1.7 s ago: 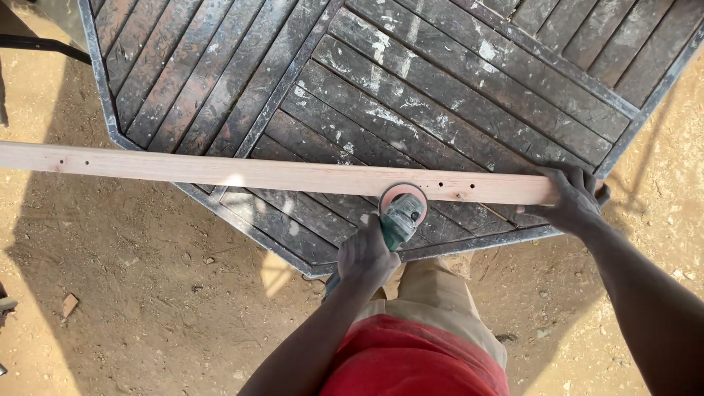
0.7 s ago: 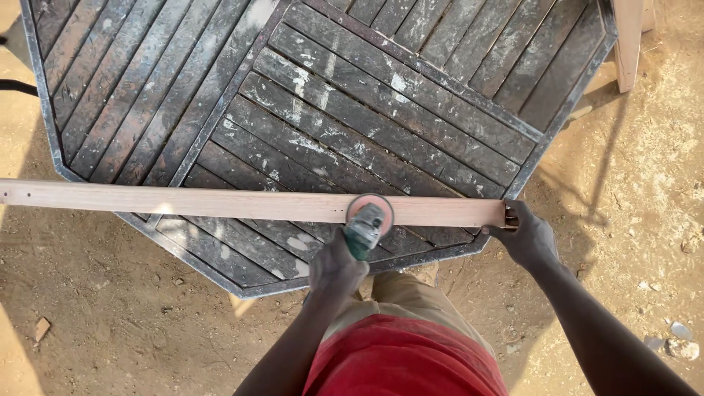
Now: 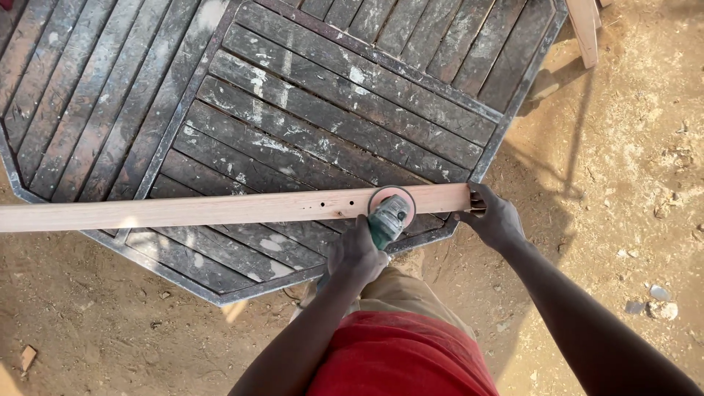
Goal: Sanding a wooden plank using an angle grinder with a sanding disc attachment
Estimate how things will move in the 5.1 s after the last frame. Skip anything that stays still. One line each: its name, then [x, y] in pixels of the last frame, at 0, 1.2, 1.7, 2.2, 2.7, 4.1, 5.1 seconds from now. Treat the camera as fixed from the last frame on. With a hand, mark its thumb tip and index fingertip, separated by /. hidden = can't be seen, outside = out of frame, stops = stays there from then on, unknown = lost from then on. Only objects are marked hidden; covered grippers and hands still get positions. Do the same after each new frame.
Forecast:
long pale wooden plank: [165, 212] [183, 212] [184, 214] [185, 211] [185, 211] [169, 214] [159, 215]
green angle grinder with sanding disc: [386, 222] [346, 235] [435, 221] [419, 221] [375, 222] [379, 219] [326, 234]
left hand: [370, 251]/[363, 232] [340, 268]/[328, 245] [409, 246]/[409, 229] [394, 247]/[393, 227] [368, 253]/[358, 230] [365, 248]/[355, 225] [316, 267]/[297, 230]
right hand: [457, 220]/[469, 188] [453, 217]/[468, 193] [439, 232]/[463, 198] [437, 235]/[461, 206] [434, 241]/[461, 206] [434, 243]/[466, 203] [428, 233]/[469, 192]

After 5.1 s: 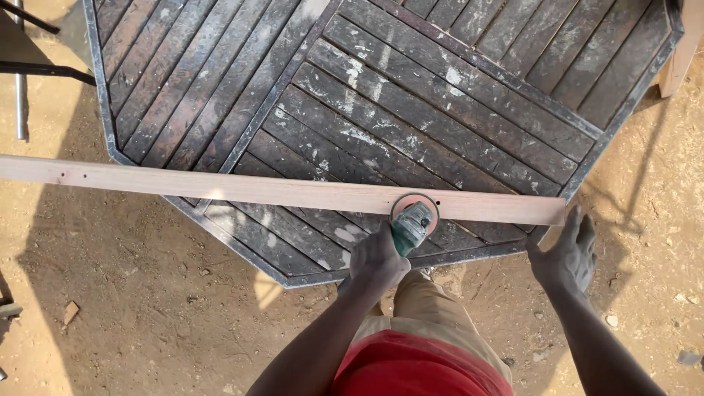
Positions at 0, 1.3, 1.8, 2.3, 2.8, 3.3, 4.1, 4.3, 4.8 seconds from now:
long pale wooden plank: [251, 189] [241, 184] [247, 183] [251, 187] [252, 188] [263, 188] [267, 188] [267, 192] [282, 190]
green angle grinder with sanding disc: [409, 229] [203, 223] [339, 230] [256, 222] [391, 226] [208, 205] [197, 213] [136, 208] [217, 220]
left hand: [395, 260]/[380, 221] [221, 256]/[204, 251] [326, 261]/[317, 232] [269, 252]/[247, 233] [372, 254]/[369, 233] [226, 238]/[218, 237] [188, 228]/[177, 214] [145, 238]/[132, 225] [213, 241]/[210, 230]
right hand: [522, 240]/[575, 204] [395, 229]/[436, 184] [398, 231]/[432, 183] [481, 224]/[504, 180] [478, 224]/[497, 182] [469, 223]/[495, 177] [324, 210]/[341, 167] [325, 211]/[343, 167] [351, 217]/[363, 176]

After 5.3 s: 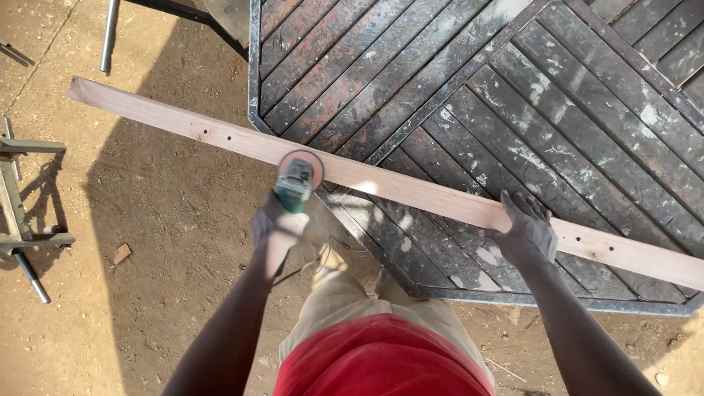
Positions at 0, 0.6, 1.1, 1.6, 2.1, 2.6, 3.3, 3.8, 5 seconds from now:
long pale wooden plank: [409, 191] [398, 189] [378, 182] [387, 184] [390, 181] [320, 163] [342, 165] [343, 169] [367, 173]
green angle grinder with sanding disc: [294, 187] [335, 197] [159, 128] [306, 173] [136, 137] [203, 152] [108, 123] [116, 137] [119, 143]
left hand: [301, 217]/[286, 202] [324, 207]/[308, 186] [169, 158]/[154, 147] [285, 197]/[289, 175] [150, 164]/[135, 156] [190, 181]/[177, 145] [105, 147]/[97, 137] [119, 161]/[107, 152] [122, 173]/[108, 160]
right hand: [483, 235]/[505, 194] [373, 201]/[401, 170] [334, 206]/[364, 163] [350, 201]/[371, 164] [322, 190]/[371, 165] [245, 145]/[319, 149] [276, 154]/[335, 171] [283, 158]/[313, 195] [306, 173]/[338, 151]

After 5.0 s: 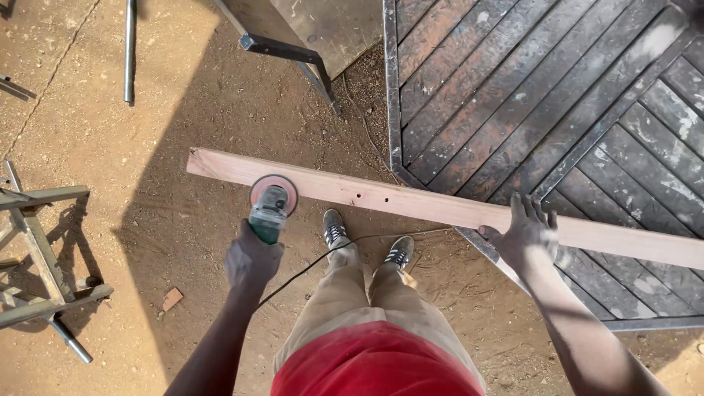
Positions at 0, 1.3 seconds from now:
long pale wooden plank: [570, 231] [513, 220]
green angle grinder with sanding disc: [267, 215] [311, 264]
left hand: [279, 248]/[256, 234] [326, 296]/[304, 275]
right hand: [482, 229]/[509, 202] [542, 241]/[554, 237]

